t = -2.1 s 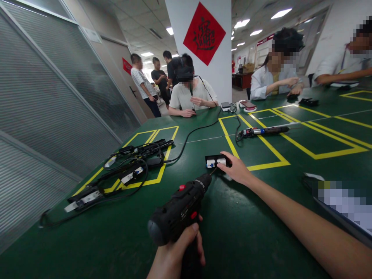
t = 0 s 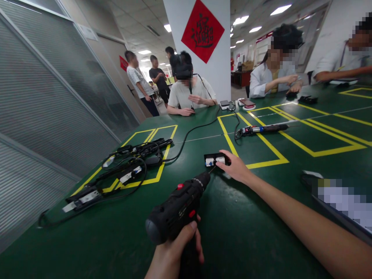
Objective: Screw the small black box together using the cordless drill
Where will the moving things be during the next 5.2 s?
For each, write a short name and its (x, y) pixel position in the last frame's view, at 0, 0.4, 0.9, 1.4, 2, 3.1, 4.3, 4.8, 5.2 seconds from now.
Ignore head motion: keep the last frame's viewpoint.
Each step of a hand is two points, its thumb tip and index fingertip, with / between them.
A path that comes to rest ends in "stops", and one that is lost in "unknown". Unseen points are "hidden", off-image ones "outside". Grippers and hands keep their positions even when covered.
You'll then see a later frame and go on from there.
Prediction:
black cordless drill: (178, 208) (178, 208) (184, 211) (200, 222) (221, 237) (239, 239) stops
small black fastener: hidden hidden hidden hidden hidden hidden (138, 198) (114, 209) (113, 214)

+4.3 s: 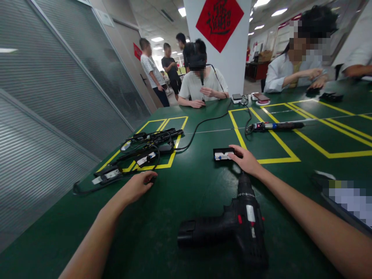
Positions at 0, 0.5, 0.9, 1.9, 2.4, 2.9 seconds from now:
white notched plate: (223, 156) (223, 156) (224, 156) (239, 141) (235, 144) (234, 141)
small black fastener: (152, 179) (132, 186) (132, 189) stops
left hand: (155, 182)/(157, 176) (138, 186)/(139, 183) (173, 176)/(174, 170) (219, 161)/(218, 156) unknown
right hand: (230, 155)/(229, 146) (230, 155)/(229, 146) (229, 158)/(229, 145) (245, 142)/(241, 139) (243, 143)/(239, 141) (241, 141)/(239, 139)

